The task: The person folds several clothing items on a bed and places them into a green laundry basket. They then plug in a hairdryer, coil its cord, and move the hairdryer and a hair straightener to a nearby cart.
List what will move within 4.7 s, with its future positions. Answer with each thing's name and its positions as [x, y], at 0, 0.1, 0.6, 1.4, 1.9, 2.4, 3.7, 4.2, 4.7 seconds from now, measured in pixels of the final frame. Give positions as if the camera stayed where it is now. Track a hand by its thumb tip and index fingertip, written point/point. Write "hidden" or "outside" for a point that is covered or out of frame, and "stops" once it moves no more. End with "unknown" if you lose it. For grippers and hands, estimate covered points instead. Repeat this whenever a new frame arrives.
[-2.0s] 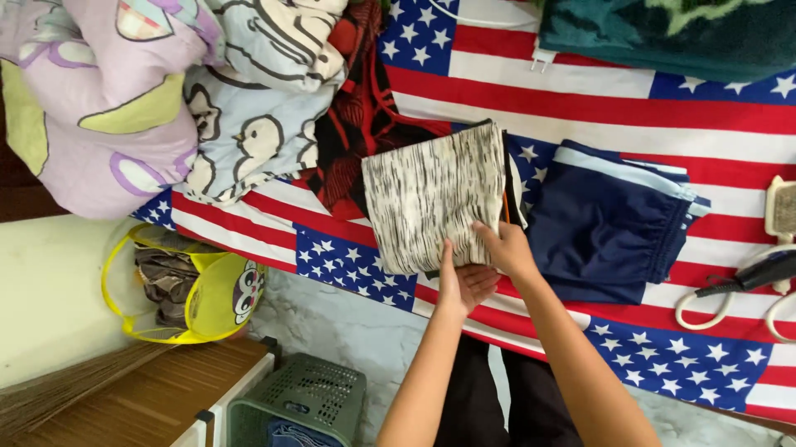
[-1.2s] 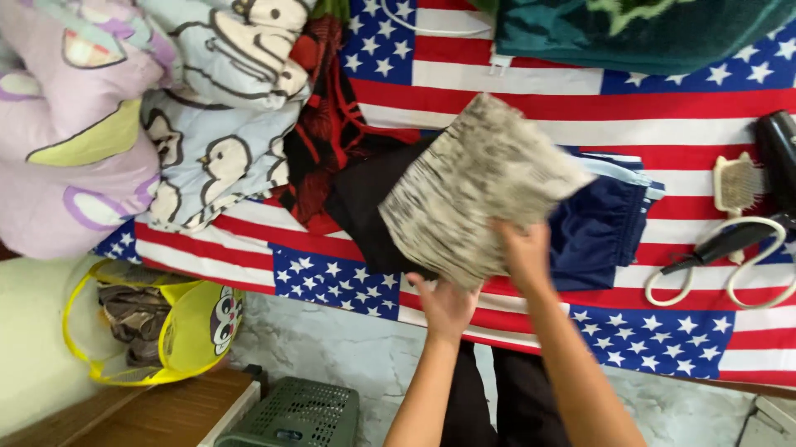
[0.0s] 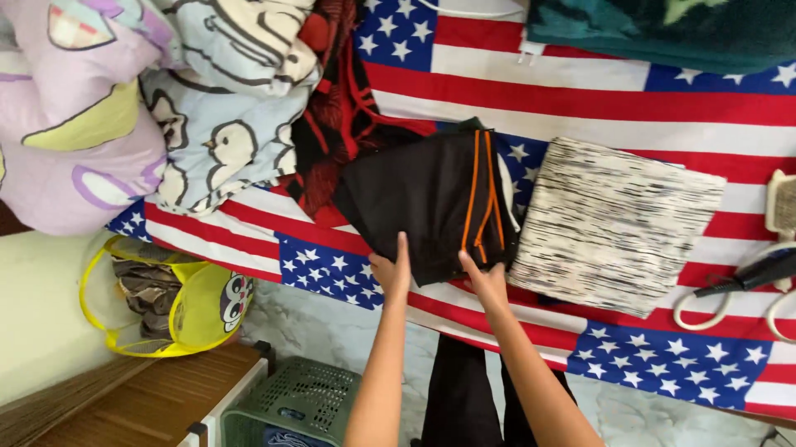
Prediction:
black shorts with orange piping: [429, 202] [426, 198] [435, 194] [429, 194] [429, 193] [432, 201] [606, 237] [603, 238] [629, 233]
left hand: [400, 235]/[381, 251] [405, 236]/[372, 253] [401, 237]/[376, 252] [384, 239]/[388, 242] [387, 249]/[387, 247] [404, 256]/[408, 246] [536, 254]/[506, 237] [528, 271]/[507, 270] [477, 249]/[463, 252]
right hand: [462, 255]/[479, 258] [451, 244]/[483, 253] [460, 252]/[475, 263] [428, 232]/[436, 227] [435, 225]/[439, 220] [455, 219]/[438, 217] [664, 256]/[680, 233] [653, 253]/[703, 225] [592, 248]/[640, 215]

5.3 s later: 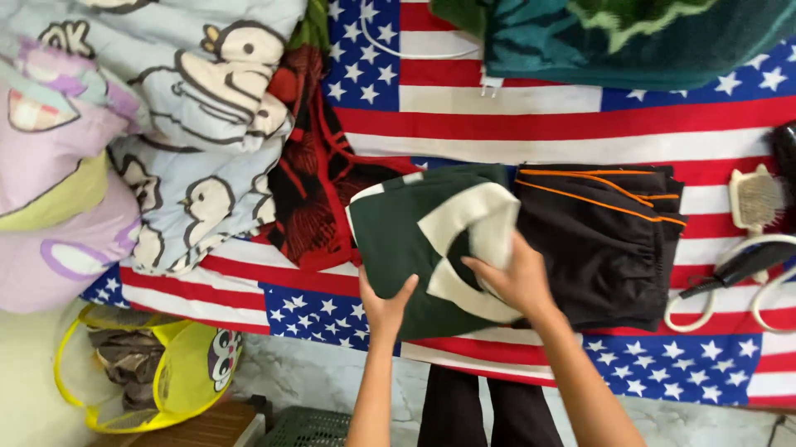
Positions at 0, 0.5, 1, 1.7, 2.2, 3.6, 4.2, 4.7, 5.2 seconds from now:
dark green polo shirt with white collar: [435, 251] [586, 242] [573, 249] outside outside outside outside outside outside
left hand: [417, 276]/[383, 255] [534, 235]/[502, 224] [535, 244]/[509, 236] outside outside outside outside outside outside
right hand: [468, 261]/[489, 231] [634, 238]/[723, 221] [637, 244]/[624, 241] [411, 399]/[412, 368] outside outside outside outside outside

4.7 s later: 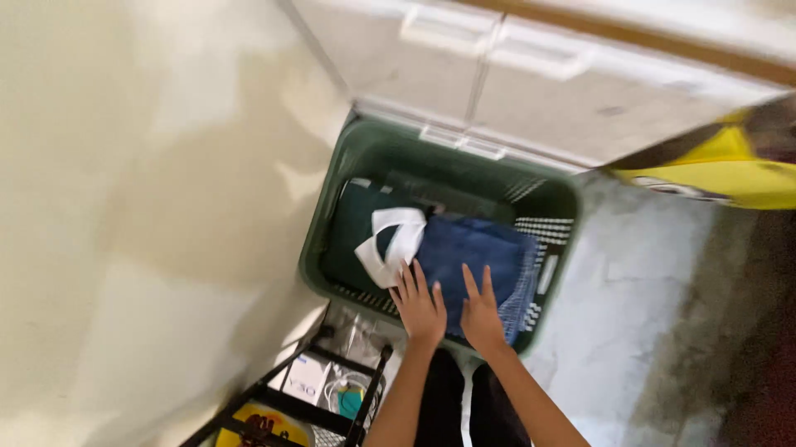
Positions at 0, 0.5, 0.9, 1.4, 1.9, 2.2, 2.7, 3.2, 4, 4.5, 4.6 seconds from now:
left hand: [436, 283]/[414, 259] outside/[759, 423] outside outside outside outside outside outside outside outside outside
right hand: [467, 300]/[468, 264] outside outside outside outside outside outside outside outside outside outside

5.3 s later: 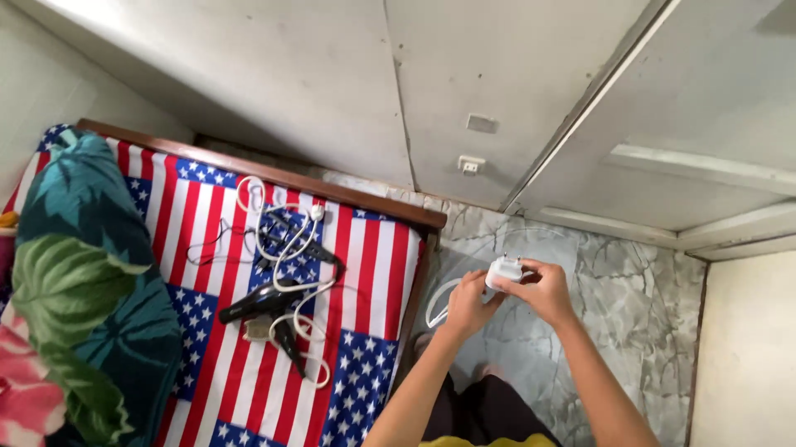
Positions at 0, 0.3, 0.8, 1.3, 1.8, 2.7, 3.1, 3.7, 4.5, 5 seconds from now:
white charger with cable: [504, 273] [549, 236] [515, 199] [496, 152] [493, 150] [444, 228] stops
black hair dryer with white cord: [265, 304] [265, 304] [265, 304] [265, 304] [265, 304] [265, 304] [265, 304] [265, 304] [277, 318] [273, 349]
left hand: [504, 300]/[495, 280] [513, 265]/[502, 247] [486, 239]/[487, 242] [486, 172]/[488, 167] [487, 156]/[487, 154] [499, 204]/[495, 201] [390, 279]/[388, 277] [331, 360]/[331, 361] [322, 348]/[314, 353] [330, 368]/[324, 374]
right hand: [501, 284]/[506, 268] [554, 233]/[544, 233] [519, 199]/[513, 197] [499, 152]/[493, 156] [496, 151]/[489, 158] [513, 199]/[519, 195] [397, 274]/[394, 268] [338, 333]/[337, 330] [333, 332]/[331, 331] [321, 355]/[327, 349]

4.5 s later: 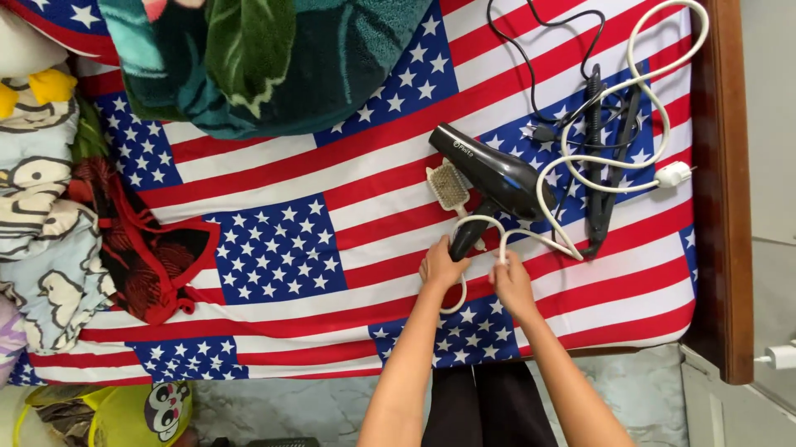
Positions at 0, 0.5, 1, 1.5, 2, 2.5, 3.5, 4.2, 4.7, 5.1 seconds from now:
black hair dryer with white cord: [495, 176] [470, 223] [484, 241] [508, 227] [458, 103] [481, 177] [522, 133] [493, 143] [475, 201] [496, 113]
left hand: [469, 260]/[452, 248] [469, 320]/[450, 309] outside/[491, 400] outside [521, 310]/[506, 318] [539, 438]/[546, 444] [316, 370]/[284, 409] [463, 361]/[463, 341] outside [474, 391]/[461, 366]
right hand: [499, 263]/[495, 255] [484, 297]/[493, 295] [478, 373]/[474, 356] [534, 383]/[531, 371] outside [604, 399]/[641, 366] [661, 398]/[720, 324] outside/[660, 390] [583, 372]/[589, 306] outside/[700, 337]

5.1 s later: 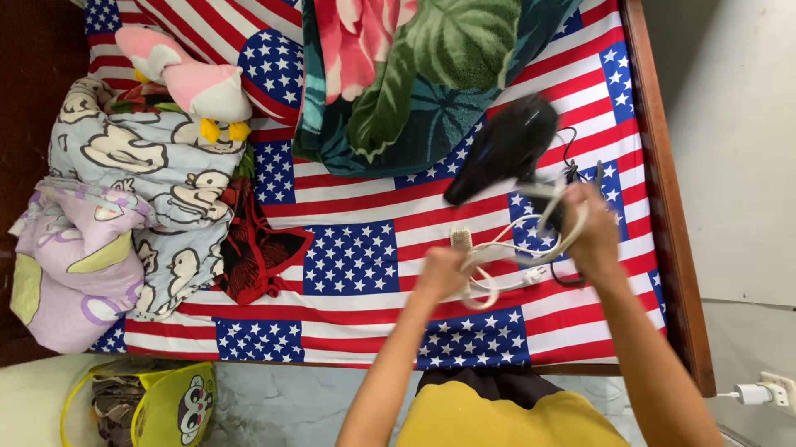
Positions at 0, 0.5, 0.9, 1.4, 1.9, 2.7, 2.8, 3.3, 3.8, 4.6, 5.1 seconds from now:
black hair dryer with white cord: [507, 149] [594, 40] [559, 128] [473, 252] [500, 165] [482, 270] [477, 279] [472, 237] [523, 126] [473, 273] [488, 251]
left hand: [483, 266]/[478, 260] [520, 243]/[522, 233] [476, 146]/[468, 148] [461, 229]/[465, 225] [492, 254]/[489, 243] [451, 199]/[445, 215] [428, 197]/[418, 212] [454, 231]/[458, 226] [464, 257]/[454, 254] [485, 229]/[484, 220] [487, 247]/[487, 218]
right hand: [578, 187]/[567, 202] [646, 128]/[617, 143] [609, 184]/[611, 188] [568, 259]/[549, 263] [536, 230]/[562, 185] [522, 259]/[548, 277] [535, 264]/[560, 283] [567, 240]/[547, 256] [564, 188]/[564, 196] [525, 274]/[542, 268] [591, 258]/[590, 267]

